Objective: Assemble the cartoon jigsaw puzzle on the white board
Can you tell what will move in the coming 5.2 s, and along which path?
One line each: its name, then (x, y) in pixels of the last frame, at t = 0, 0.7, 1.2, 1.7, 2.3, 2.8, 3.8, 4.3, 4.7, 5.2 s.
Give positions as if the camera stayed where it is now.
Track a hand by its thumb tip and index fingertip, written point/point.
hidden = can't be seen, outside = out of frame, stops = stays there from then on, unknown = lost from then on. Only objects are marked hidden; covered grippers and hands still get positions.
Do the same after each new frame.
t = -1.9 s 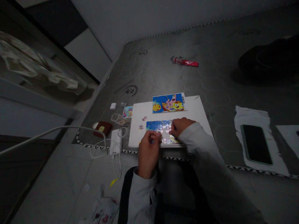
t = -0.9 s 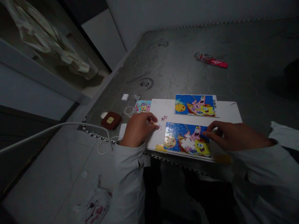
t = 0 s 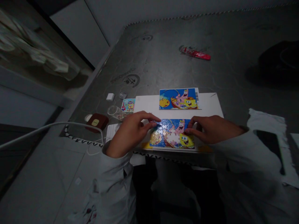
pale pink puzzle piece: (157, 123) (179, 124) (178, 125) (179, 133) (177, 133) (177, 134) (167, 133) (142, 133) stops
left hand: (157, 123)/(159, 120) (179, 123)/(181, 138) (180, 124)/(177, 139) (177, 137)/(177, 138) (176, 135)/(174, 140) (175, 135)/(173, 141) (165, 130)/(162, 135) (140, 129)/(139, 133) (137, 128)/(135, 131) (141, 128)/(132, 133)
right hand: (185, 131)/(190, 130) (181, 124)/(182, 128) (180, 125)/(180, 129) (183, 131)/(184, 133) (185, 137)/(186, 138) (182, 142)/(185, 138) (183, 142)/(185, 138) (187, 137)/(188, 138) (212, 126)/(214, 126) (212, 124)/(214, 122)

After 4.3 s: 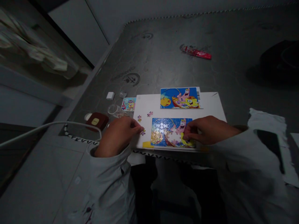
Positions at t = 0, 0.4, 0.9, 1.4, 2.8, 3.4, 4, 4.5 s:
yellow puzzle piece: hidden (202, 125) (202, 125) (201, 123) (180, 132) (183, 135) (180, 136) (180, 136)
left hand: (141, 129)/(140, 132) (138, 127)/(135, 130) (142, 127)/(132, 132) (139, 120)/(130, 130) (155, 124)/(148, 130) (174, 141)/(174, 134) (176, 140)/(175, 136) (173, 141)/(176, 134)
right hand: (188, 136)/(188, 137) (213, 125)/(215, 125) (213, 124)/(215, 122) (201, 128)/(201, 122) (182, 135)/(180, 134) (188, 139)/(189, 135) (185, 142)/(184, 135) (185, 141)/(184, 135)

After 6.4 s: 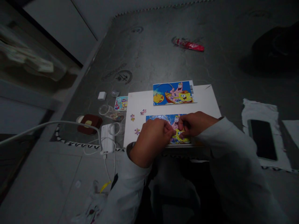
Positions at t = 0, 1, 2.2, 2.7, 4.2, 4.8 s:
pink and yellow puzzle piece: (132, 117) (132, 117) (132, 117) (132, 117) (168, 126) (170, 125)
left hand: (172, 132)/(171, 135) (171, 130)/(166, 132) (139, 119)/(136, 123) (127, 119)/(127, 117) (167, 128)/(169, 128) (167, 126)/(167, 124)
right hand: (182, 136)/(182, 131) (182, 136)/(181, 131) (179, 129)/(179, 128) (180, 125)/(182, 124) (180, 125)/(181, 124) (177, 129)/(178, 128)

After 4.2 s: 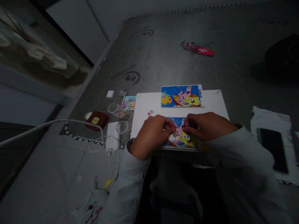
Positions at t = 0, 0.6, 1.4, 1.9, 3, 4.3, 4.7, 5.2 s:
pink and yellow puzzle piece: (175, 129) (176, 127) (175, 129) (174, 128) (168, 133) (173, 128) (172, 127) (172, 119)
left hand: (173, 130)/(175, 131) (174, 128)/(173, 126) (173, 134)/(174, 127) (171, 130)/(175, 129) (163, 136)/(163, 133) (170, 138)/(169, 134) (170, 132)/(170, 132) (170, 120)/(169, 123)
right hand: (186, 128)/(187, 128) (183, 132)/(184, 131) (183, 132)/(184, 131) (183, 132)/(184, 131) (174, 133)/(177, 135) (175, 126)/(177, 128) stops

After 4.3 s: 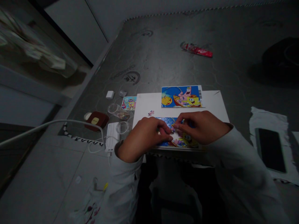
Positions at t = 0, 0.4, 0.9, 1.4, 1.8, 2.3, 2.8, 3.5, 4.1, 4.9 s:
pink and yellow puzzle piece: (173, 129) (172, 127) (173, 119) (172, 126) (174, 129) (169, 133) (169, 133) (175, 129) stops
left hand: (170, 138)/(169, 134) (170, 132)/(171, 132) (170, 120)/(169, 123) (171, 124)/(170, 126) (174, 132)/(170, 138) (162, 135)/(163, 135) (163, 136)/(163, 135) (163, 135)/(163, 135) (153, 120)/(149, 122) (144, 135)/(146, 129)
right hand: (175, 126)/(177, 129) (176, 126)/(178, 128) (176, 124)/(177, 127) (177, 128)/(177, 129) (175, 123)/(177, 126) (174, 133)/(173, 134) (174, 130)/(176, 132) (175, 131)/(176, 131) (186, 123)/(189, 124) (186, 124)/(188, 125)

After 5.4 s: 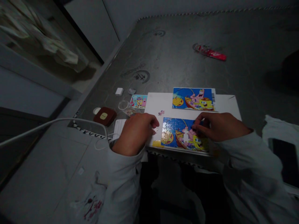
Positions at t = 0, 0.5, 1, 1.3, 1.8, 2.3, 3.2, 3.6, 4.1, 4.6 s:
pale pink puzzle piece: (153, 131) (155, 130) (175, 127) (186, 129) (184, 132) (184, 133) stops
pink and purple puzzle piece: (161, 113) (161, 113) (161, 113) (161, 113) (161, 113) (161, 113) (161, 113) (161, 113) (162, 113) (184, 123)
left hand: (152, 131)/(156, 127) (154, 131)/(152, 129) (172, 128)/(173, 127) (182, 130)/(185, 128) (179, 131)/(179, 130) (178, 132)/(179, 131) (180, 135)/(181, 136) (161, 116)/(160, 116) (162, 114)/(159, 114) (181, 124)/(182, 125)
right hand: (194, 126)/(197, 127) (196, 126)/(198, 127) (186, 129)/(190, 130) (187, 130)/(189, 131) (187, 135)/(187, 136) (189, 135)/(190, 136) (188, 138)/(189, 138) (188, 137)/(189, 136) (193, 127)/(195, 127) (188, 124)/(189, 126)

